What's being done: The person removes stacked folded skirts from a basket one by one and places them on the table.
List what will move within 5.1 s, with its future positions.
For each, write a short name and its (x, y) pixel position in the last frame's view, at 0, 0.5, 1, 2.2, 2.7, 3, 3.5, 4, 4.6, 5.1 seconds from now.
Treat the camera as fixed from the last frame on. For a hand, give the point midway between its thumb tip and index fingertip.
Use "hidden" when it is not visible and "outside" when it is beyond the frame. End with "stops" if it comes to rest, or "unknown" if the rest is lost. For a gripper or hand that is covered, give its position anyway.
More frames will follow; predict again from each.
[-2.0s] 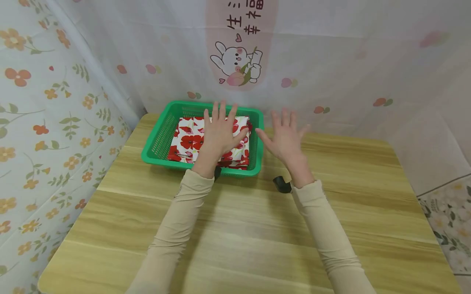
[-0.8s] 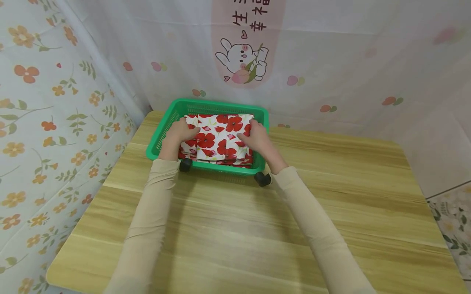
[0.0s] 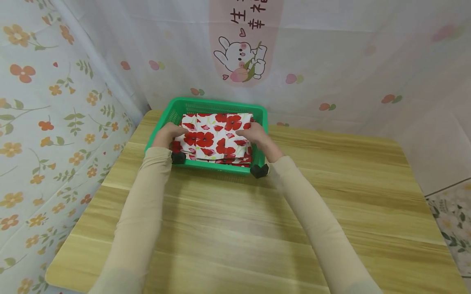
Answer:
white skirt with red poppies: (214, 137) (215, 138) (215, 136) (215, 136) (216, 135) (221, 133) (237, 126) (266, 123) (306, 130) (329, 144)
left hand: (185, 131) (187, 140) (188, 134) (186, 138) (188, 133) (192, 124) (204, 114) (227, 108) (264, 113) (290, 127)
right hand: (245, 128) (244, 133) (244, 133) (242, 129) (242, 127) (248, 122) (268, 114) (301, 111) (350, 122) (373, 138)

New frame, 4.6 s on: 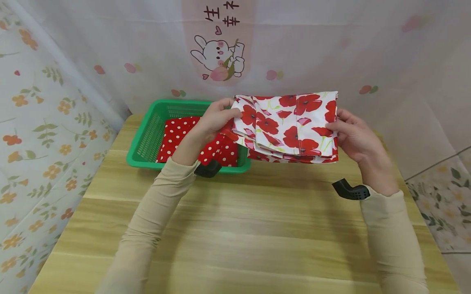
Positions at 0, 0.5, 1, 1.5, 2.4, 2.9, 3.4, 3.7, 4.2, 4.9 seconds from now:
white skirt with red poppies: (285, 127) (308, 140) (313, 153) (308, 160) (303, 159) stops
left hand: (243, 111) (271, 124) (282, 141) (280, 152) (281, 150) (273, 139) (248, 133) (227, 130) (192, 128) (171, 120)
right hand: (329, 116) (352, 131) (349, 144) (341, 154) (334, 146) (303, 135) (277, 132) (259, 133) (237, 130) (228, 120)

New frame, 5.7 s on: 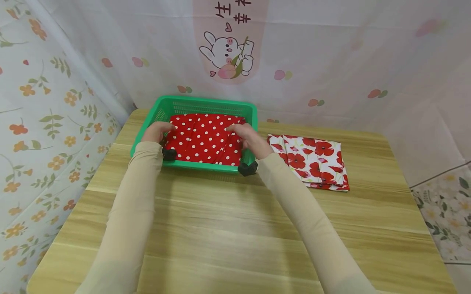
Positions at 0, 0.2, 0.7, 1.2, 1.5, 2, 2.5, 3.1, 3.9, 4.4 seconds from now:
red polka-dot skirt: (204, 139) (203, 139) (204, 139) (202, 139) (202, 138) (203, 138) (204, 138) (201, 132) (196, 129) (189, 141)
left hand: (172, 130) (174, 131) (176, 129) (179, 128) (177, 128) (180, 131) (180, 130) (176, 119) (167, 113) (155, 124)
right hand: (233, 129) (232, 130) (230, 131) (226, 138) (226, 136) (227, 140) (231, 143) (229, 132) (230, 126) (226, 138)

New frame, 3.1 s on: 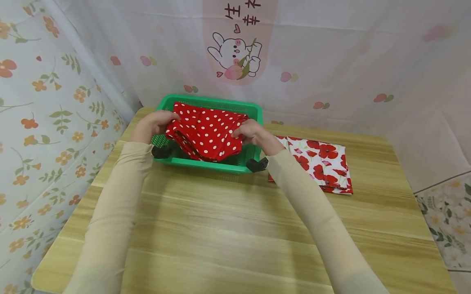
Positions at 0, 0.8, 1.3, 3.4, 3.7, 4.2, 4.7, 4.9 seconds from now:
red polka-dot skirt: (207, 131) (203, 128) (197, 140) (177, 227) stops
left hand: (182, 118) (174, 112) (163, 122) (147, 216) (144, 217) (138, 224) (146, 184) (154, 155)
right hand: (234, 132) (236, 127) (233, 138) (209, 228) (208, 232) (217, 233) (228, 209) (228, 189)

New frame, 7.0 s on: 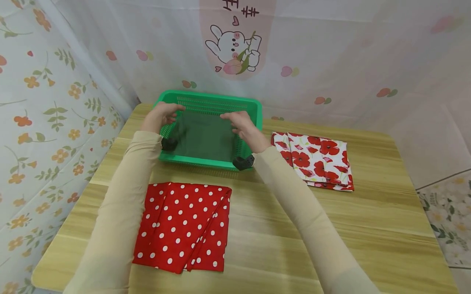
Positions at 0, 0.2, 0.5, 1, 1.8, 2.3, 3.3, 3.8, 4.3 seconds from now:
dark green skirt: (203, 136) (203, 136) (203, 136) (203, 136) (206, 136) (207, 135) (206, 120) (212, 124) (217, 128)
left hand: (178, 106) (177, 109) (177, 116) (179, 122) (184, 128) (186, 127) (186, 111) (189, 114) (194, 120)
right hand: (227, 115) (229, 115) (236, 117) (236, 121) (234, 128) (229, 134) (240, 115) (248, 120) (259, 127)

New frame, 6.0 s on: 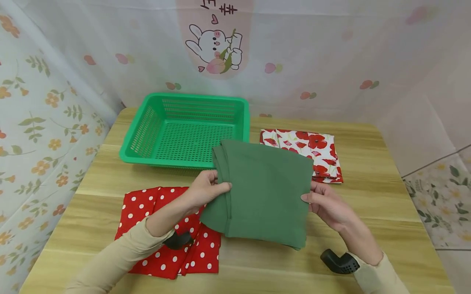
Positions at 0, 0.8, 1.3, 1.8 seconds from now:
dark green skirt: (260, 194) (289, 229) (284, 228) (284, 224)
left hand: (232, 186) (267, 221) (264, 222) (264, 217)

